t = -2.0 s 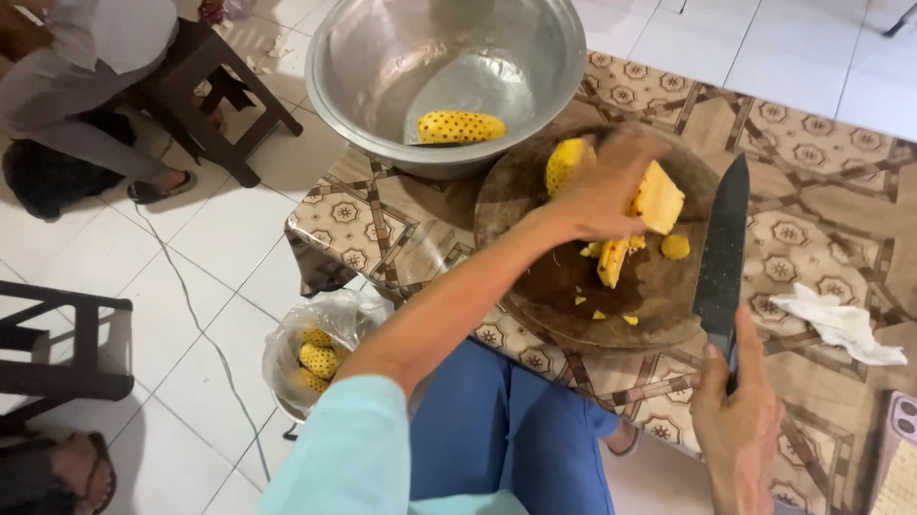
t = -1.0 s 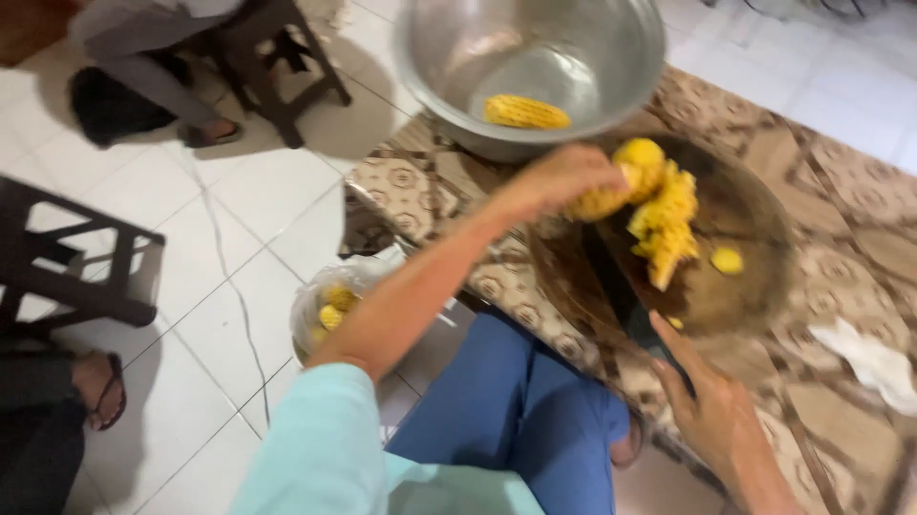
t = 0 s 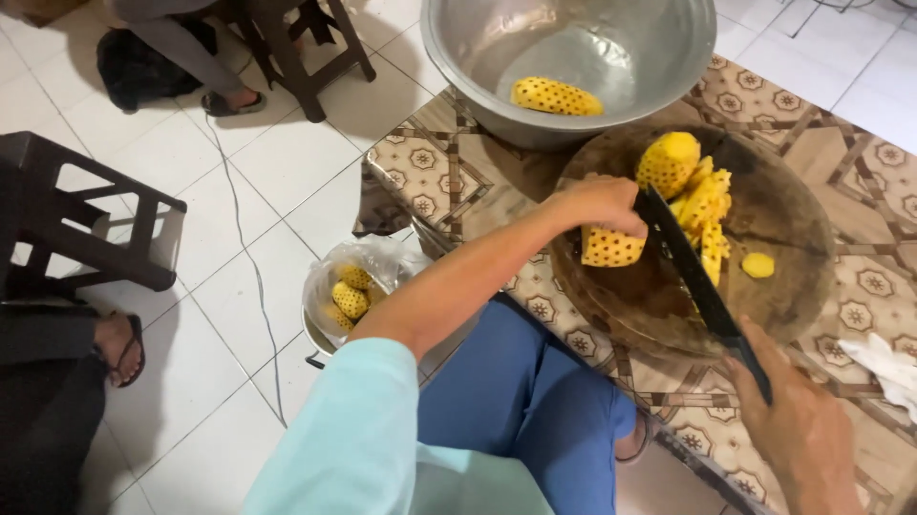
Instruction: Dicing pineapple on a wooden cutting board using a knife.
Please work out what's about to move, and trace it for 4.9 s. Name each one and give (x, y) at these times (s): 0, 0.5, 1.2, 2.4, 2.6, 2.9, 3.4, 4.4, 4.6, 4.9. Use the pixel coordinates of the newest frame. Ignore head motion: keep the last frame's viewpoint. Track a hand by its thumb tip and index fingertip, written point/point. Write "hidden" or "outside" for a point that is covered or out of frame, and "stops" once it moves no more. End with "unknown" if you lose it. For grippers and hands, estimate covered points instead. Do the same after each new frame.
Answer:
large black kitchen knife: (696, 279) (683, 270) (675, 255) (657, 242) (654, 246) (664, 247) (666, 253) (658, 248) (689, 254) (684, 267)
peeled pineapple half: (612, 239) (622, 239) (625, 242) (623, 243) (625, 244) (630, 244) (635, 252) (632, 260) (633, 255) (640, 257)
left hand: (643, 236)/(619, 217) (620, 269)/(629, 222) (630, 282)/(633, 194) (628, 289)/(631, 198) (615, 275)/(628, 216) (628, 290)/(637, 212) (619, 261)/(645, 220) (616, 267)/(636, 229) (621, 288)/(633, 229) (613, 282)/(659, 223)
right hand: (727, 372)/(742, 321) (695, 363)/(721, 312) (686, 352)/(709, 303) (647, 338)/(674, 287) (652, 345)/(675, 290) (661, 343)/(684, 290) (665, 348)/(686, 290) (664, 353)/(685, 295) (689, 360)/(710, 303) (682, 372)/(706, 319)

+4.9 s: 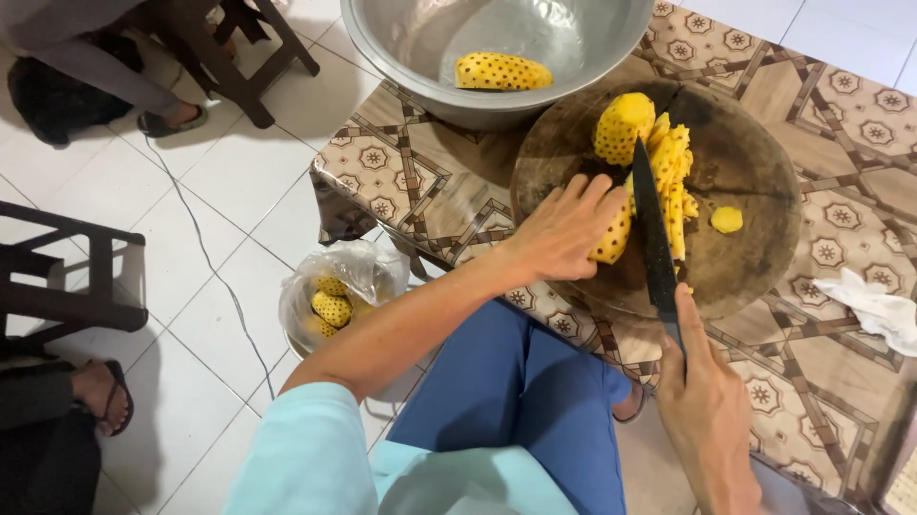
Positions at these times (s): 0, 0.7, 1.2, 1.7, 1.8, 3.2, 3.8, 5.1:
large black kitchen knife: (653, 237) (659, 233) (642, 243) (632, 252) (626, 253) (636, 211) (632, 214) (619, 221)
peeled pineapple half: (609, 232) (612, 218) (568, 207) (578, 214) (572, 217) (603, 235) stops
left hand: (586, 261)/(622, 195) (626, 246)/(598, 201) (590, 190)/(597, 184) (587, 190)/(560, 199) (591, 193)/(559, 198) (617, 212)/(587, 209) stops
right hand: (665, 345)/(682, 289) (670, 345)/(687, 291) (650, 350)/(667, 298) (633, 360)/(657, 310) (626, 356)/(649, 308) (659, 336)/(670, 275) (653, 342)/(665, 269) (647, 320)/(665, 248)

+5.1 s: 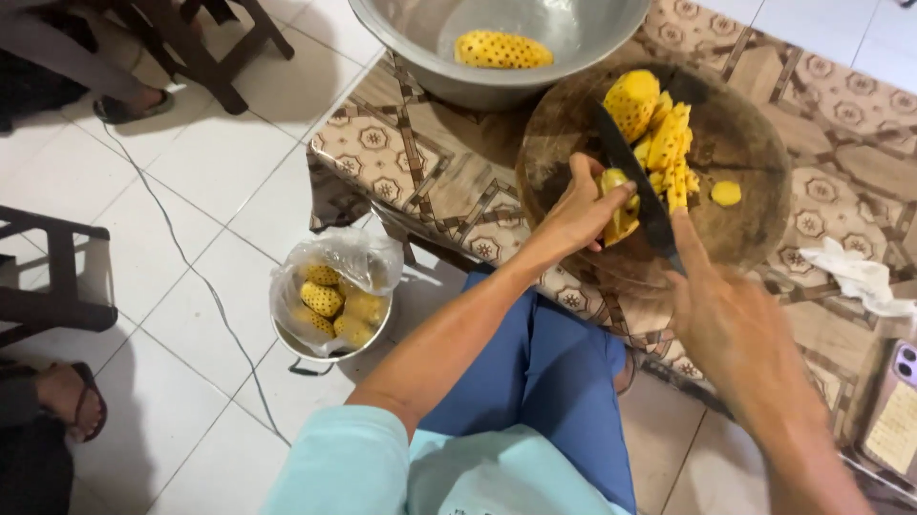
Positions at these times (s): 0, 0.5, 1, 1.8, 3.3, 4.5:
large black kitchen knife: (639, 189) (637, 187) (631, 204) (630, 211) (631, 186) (617, 189)
peeled pineapple half: (618, 205) (618, 204) (626, 202) (622, 204) (596, 187) (595, 195)
flat yellow pineapple slab: hidden hidden hidden (647, 198) (670, 195) (670, 195)
left hand: (631, 181)/(602, 182) (632, 183)/(602, 186) (636, 185)/(605, 180) (633, 184)/(605, 183) (601, 224)/(583, 168) (581, 213)/(588, 172)
right hand: (669, 283)/(683, 214) (670, 295)/(673, 226) (637, 279)/(642, 227) (632, 295)/(651, 236) (658, 279)/(665, 218) (640, 269)/(648, 216)

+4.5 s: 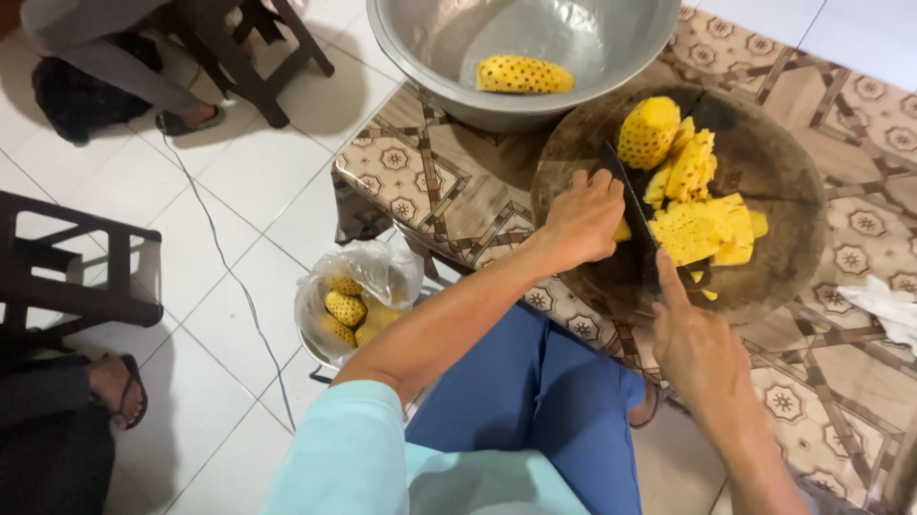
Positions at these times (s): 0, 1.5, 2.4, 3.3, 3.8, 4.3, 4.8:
left hand: (601, 242)/(609, 202) (598, 217)/(641, 186) (628, 250)/(640, 177) (602, 227)/(627, 184) (616, 257)/(617, 170) (619, 266)/(618, 166) (598, 254)/(619, 170)
right hand: (658, 306)/(669, 251) (656, 320)/(661, 254) (659, 302)/(668, 241) (639, 308)/(645, 247) (646, 300)/(651, 241) (657, 290)/(666, 239) (658, 297)/(664, 241)

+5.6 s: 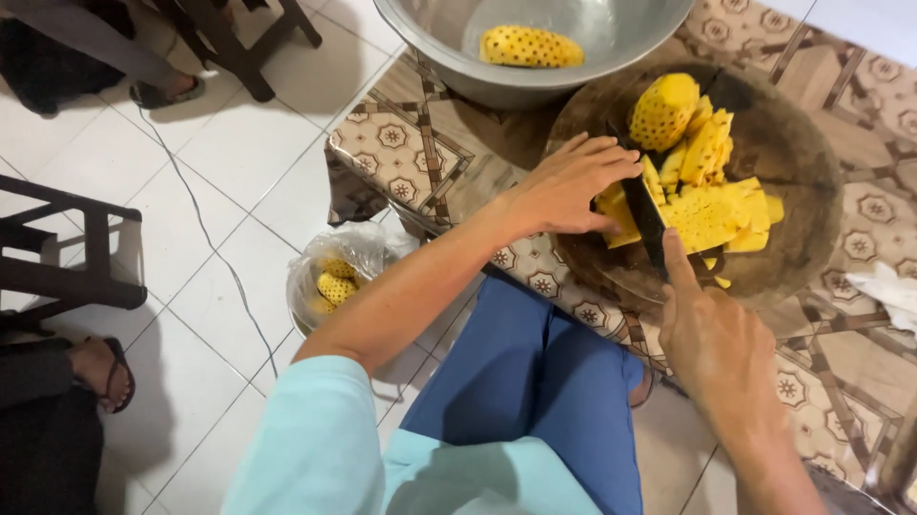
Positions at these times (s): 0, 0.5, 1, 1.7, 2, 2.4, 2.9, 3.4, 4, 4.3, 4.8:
large black kitchen knife: (643, 205) (659, 217) (642, 217) (634, 207) (636, 201) (660, 210) (636, 205) (616, 186) (633, 207) (631, 210) (616, 193)
left hand: (619, 236)/(643, 168) (631, 230)/(648, 162) (610, 208)/(637, 161) (606, 191)/(633, 161) (626, 210)/(639, 155) (630, 185)/(656, 143) (599, 190)/(632, 156) (588, 195)/(623, 159) (596, 216)/(632, 149) (592, 217)/(630, 158) (583, 203)/(621, 160)
right hand: (668, 299)/(680, 232) (678, 281)/(682, 227) (664, 296)/(681, 234) (658, 296)/(666, 231) (648, 281)/(668, 224) (676, 284)/(686, 225) (663, 291)/(670, 229) (641, 300)/(640, 229) (654, 285)/(664, 228) (655, 290)/(660, 229) (648, 290)/(642, 228)

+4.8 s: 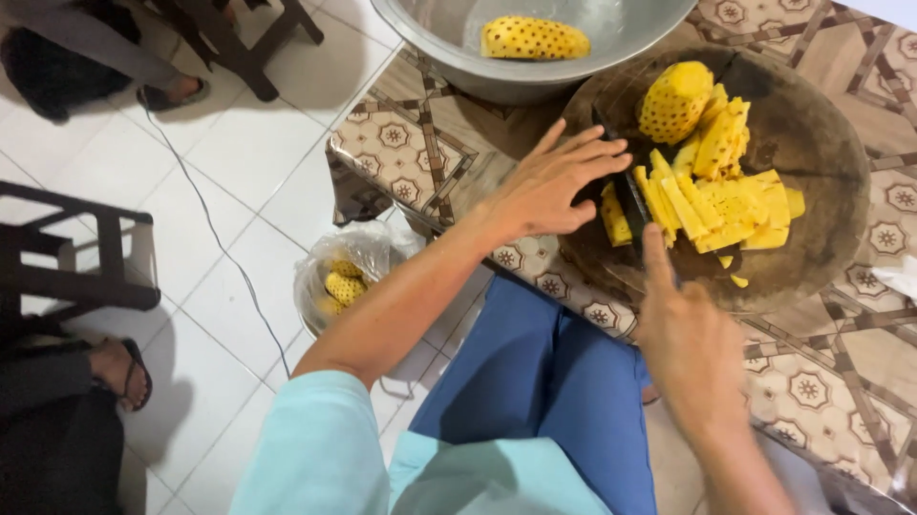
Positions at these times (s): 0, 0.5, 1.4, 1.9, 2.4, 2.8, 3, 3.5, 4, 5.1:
large black kitchen knife: (628, 193) (644, 195) (649, 199) (641, 185) (649, 198) (647, 197) (644, 194) (642, 178) (643, 178) (866, 184)
peeled pineapple half: (615, 215) (615, 215) (625, 210) (636, 209) (636, 215) (636, 215) (636, 215) (636, 215) (641, 216) (639, 195)
flat yellow pineapple slab: (731, 212) (731, 212) (731, 212) (731, 212) (731, 212) (731, 212) (731, 212) (731, 212) (731, 212) (761, 209)
left hand: (593, 203)/(632, 156) (608, 204)/(650, 144) (627, 243)/(626, 201) (637, 236)/(631, 201) (590, 214)/(645, 163) (584, 197)/(649, 161) (595, 190)/(644, 163) (612, 187)/(630, 168) (635, 207)/(632, 211) (747, 237)/(752, 190)
right hand: (663, 295)/(655, 230) (669, 283)/(680, 225) (655, 290)/(669, 238) (671, 284)/(675, 219) (675, 300)/(688, 234) (674, 296)/(684, 233) (674, 298)/(680, 231) (666, 269)/(669, 217) (668, 276)/(665, 218) (868, 307)/(892, 234)

